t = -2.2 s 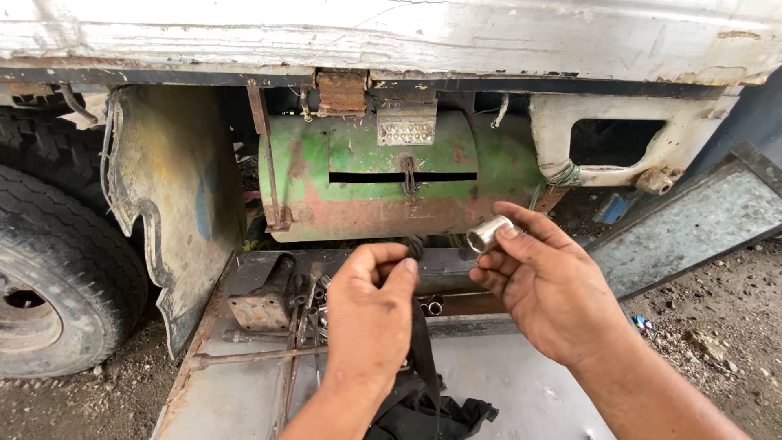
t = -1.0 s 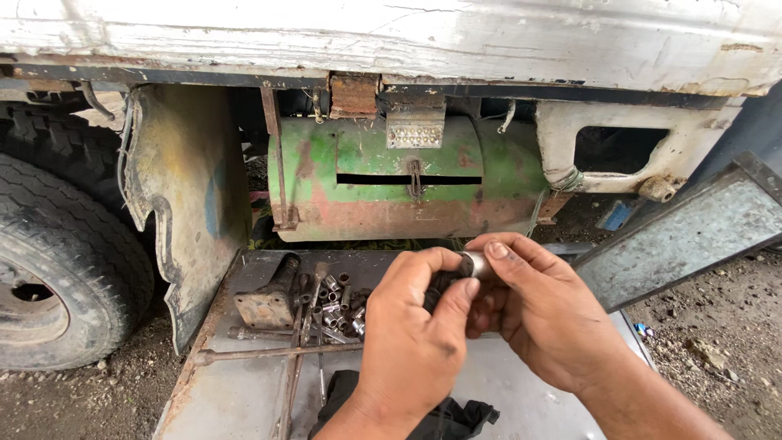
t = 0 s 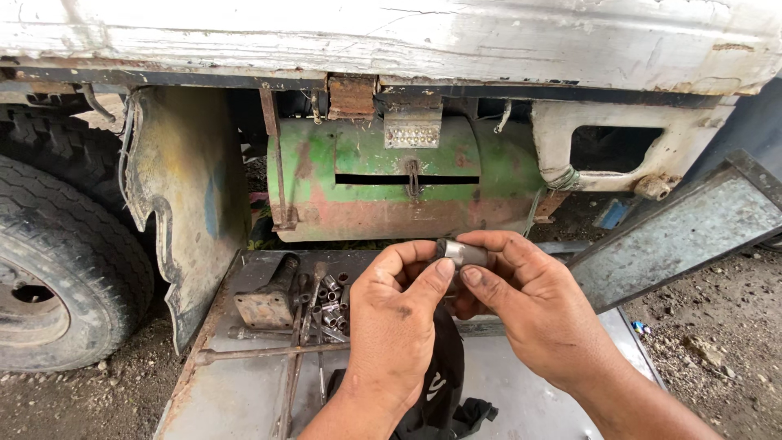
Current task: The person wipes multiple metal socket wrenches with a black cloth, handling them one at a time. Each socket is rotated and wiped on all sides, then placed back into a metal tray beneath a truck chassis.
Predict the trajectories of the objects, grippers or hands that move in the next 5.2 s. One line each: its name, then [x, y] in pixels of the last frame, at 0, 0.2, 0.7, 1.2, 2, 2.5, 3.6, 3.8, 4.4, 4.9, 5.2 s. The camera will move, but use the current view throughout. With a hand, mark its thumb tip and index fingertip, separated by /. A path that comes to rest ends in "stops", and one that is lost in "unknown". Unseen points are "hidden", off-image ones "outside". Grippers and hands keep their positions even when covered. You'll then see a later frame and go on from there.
black cloth: [445, 354] [445, 354] [447, 350] [442, 366] [406, 380] [393, 370] [376, 368] [367, 376] [374, 289] [395, 265] [366, 294]
chrome socket: [463, 254] [466, 259] [458, 251] [466, 269] [475, 282] [477, 310] [446, 313] [432, 304] hidden hidden hidden
left hand: [445, 262]/[446, 254] [451, 266]/[458, 263] [450, 262]/[454, 250] [465, 275]/[462, 278] [410, 266]/[403, 266] [400, 295]/[396, 293] [375, 299]/[376, 299] [349, 291]/[347, 289] [350, 272]/[349, 265] [382, 266]/[387, 270] [358, 264]/[357, 263]
right hand: [472, 272]/[457, 246] [478, 266]/[454, 260] [481, 266]/[457, 258] [490, 240]/[460, 275] [470, 289]/[473, 267] [467, 321]/[475, 306] [443, 311]/[447, 307] [430, 304]/[437, 295] [385, 283]/[377, 278] [406, 269]/[402, 258] [412, 285]/[415, 260]

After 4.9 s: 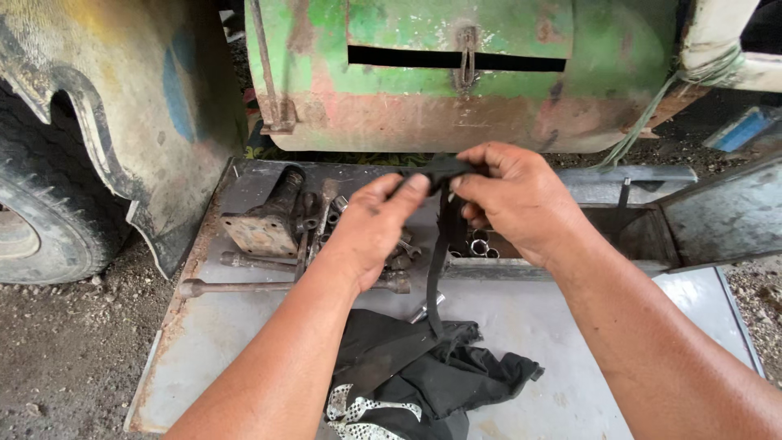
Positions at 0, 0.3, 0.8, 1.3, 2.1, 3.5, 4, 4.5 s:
black cloth: [440, 177] [396, 217] [407, 361] [412, 360] [441, 201] [433, 221] [431, 231] [460, 216]
wide stepped chrome socket: hidden hidden hidden hidden [480, 158] [527, 197] [508, 216] [537, 180]
left hand: [422, 178]/[427, 185] [387, 173]/[385, 173] [366, 256]/[358, 243] [384, 278]/[366, 257] [428, 170]/[435, 136] [474, 218]/[461, 179] [467, 238]/[444, 207] [487, 232]/[492, 199]
right hand: [456, 184]/[451, 169] [463, 207]/[468, 173] [446, 233]/[461, 204] [435, 231]/[442, 205] [499, 130]/[484, 138] [564, 197]/[516, 165] [529, 228]/[491, 191] [562, 163]/[524, 153]

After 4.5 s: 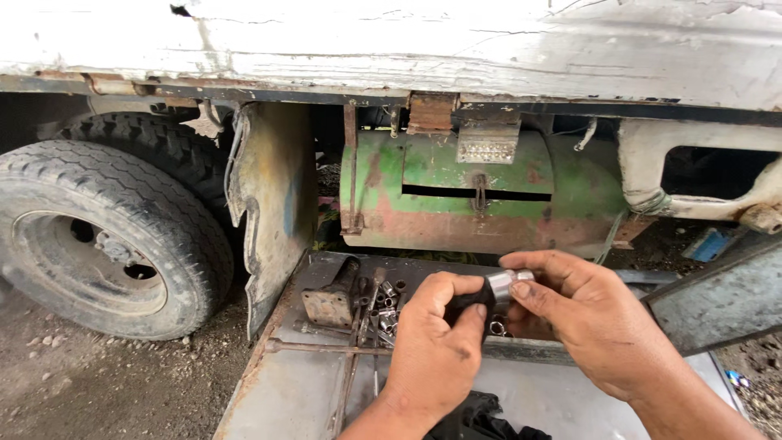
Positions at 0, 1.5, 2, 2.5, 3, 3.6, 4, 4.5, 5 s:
black cloth: [470, 299] [462, 290] [464, 285] [460, 288] [463, 284] [465, 289] [463, 284] [469, 282] [473, 280]
left hand: [483, 307]/[484, 293] [476, 296]/[475, 284] [477, 294]/[480, 286] [475, 293]/[477, 286] [478, 292]/[482, 281] [481, 298]/[486, 288] [474, 290]/[477, 281] [478, 289]/[480, 282] [489, 294]/[486, 274]
right hand: [517, 278]/[503, 271] [519, 285]/[501, 289] [519, 286]/[505, 281] [518, 290]/[503, 284] [524, 290]/[505, 271] [519, 282]/[504, 285] [517, 295]/[502, 269] [519, 294]/[504, 275] [527, 281]/[510, 272]

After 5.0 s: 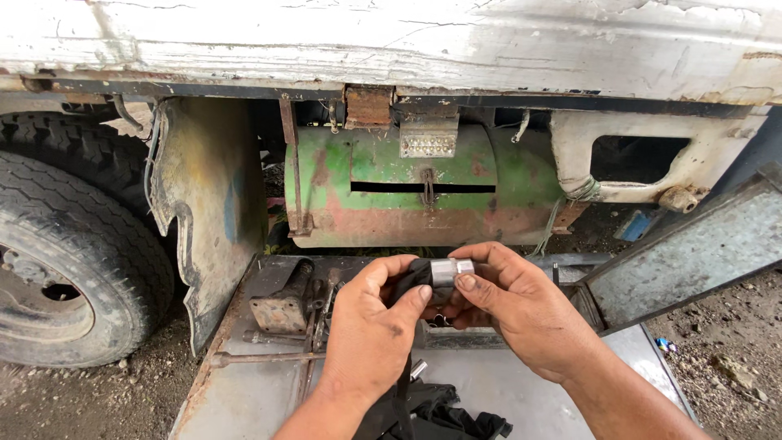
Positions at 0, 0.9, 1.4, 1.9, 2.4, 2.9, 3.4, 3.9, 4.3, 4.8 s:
black cloth: [413, 276] [411, 277] [401, 273] [394, 275] [404, 292] [405, 289] [408, 286] [404, 289] [403, 288] [393, 283]
left hand: [429, 288]/[426, 268] [425, 281]/[423, 277] [420, 278]/[422, 269] [415, 282]/[414, 275] [425, 294]/[424, 289] [425, 289]/[425, 285] [427, 288]/[425, 287] [421, 291]/[420, 288] [420, 289]/[420, 287] [413, 282]/[411, 282]
right hand: [464, 273]/[449, 265] [464, 272]/[450, 269] [463, 276]/[451, 260] [466, 281]/[453, 251] [473, 265]/[456, 276] [469, 261]/[454, 294] [475, 261]/[464, 283] [470, 281]/[458, 270] [465, 266]/[451, 292] [475, 294]/[466, 265]

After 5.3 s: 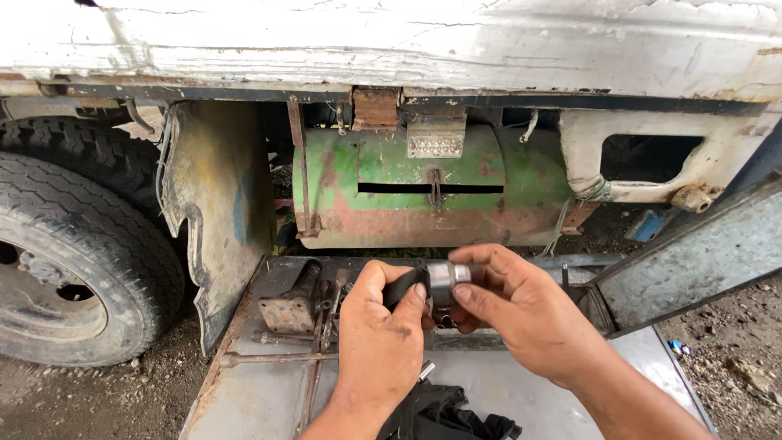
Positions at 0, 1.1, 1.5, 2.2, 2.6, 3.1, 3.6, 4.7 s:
black cloth: [404, 286] [419, 295] [428, 294] [413, 288] [412, 289] [402, 276] [427, 272] [404, 298]
wide stepped chrome socket: [447, 279] [455, 288] [465, 287] [448, 283] [449, 284] [482, 257] [502, 261] [480, 316]
left hand: [423, 285]/[420, 288] [437, 295]/[435, 297] [447, 296]/[445, 296] [431, 290]/[429, 290] [431, 293]/[429, 293] [401, 274]/[399, 274] [425, 282]/[410, 244] [409, 300]/[401, 286]
right hand: [476, 293]/[461, 277] [475, 266]/[459, 288] [482, 262]/[475, 286] [472, 274]/[461, 290] [470, 278]/[458, 291] [498, 263]/[488, 271] [505, 275]/[498, 256] [478, 325]/[481, 313]

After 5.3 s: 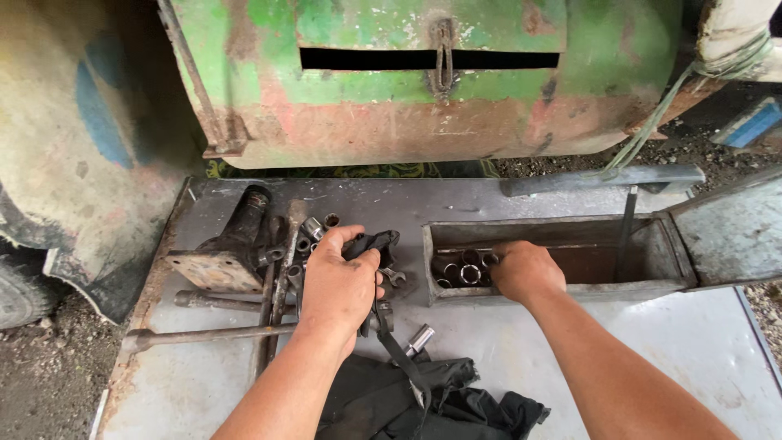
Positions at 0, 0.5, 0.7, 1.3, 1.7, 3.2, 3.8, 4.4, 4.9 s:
black cloth: [371, 248] [304, 239] [290, 254] [258, 284] [324, 239] [283, 288] [350, 318] [361, 321] [374, 351]
dull dark metal socket: hidden hidden hidden [391, 296] [409, 220] [369, 229] [426, 269] [476, 306] [479, 269]
left hand: [377, 254]/[366, 233] [314, 246]/[299, 226] [303, 259]/[296, 244] [262, 294]/[259, 276] [319, 239]/[317, 211] [306, 295]/[279, 213] [406, 362]/[397, 286] [440, 347]/[442, 298] [476, 395]/[496, 345]
right hand: [495, 271]/[493, 250] [440, 249]/[447, 221] [386, 266]/[387, 247] [382, 292]/[408, 293] [389, 232]/[402, 234] [406, 246]/[371, 224] [472, 293]/[392, 292] [495, 383]/[421, 311] [538, 356]/[501, 256]

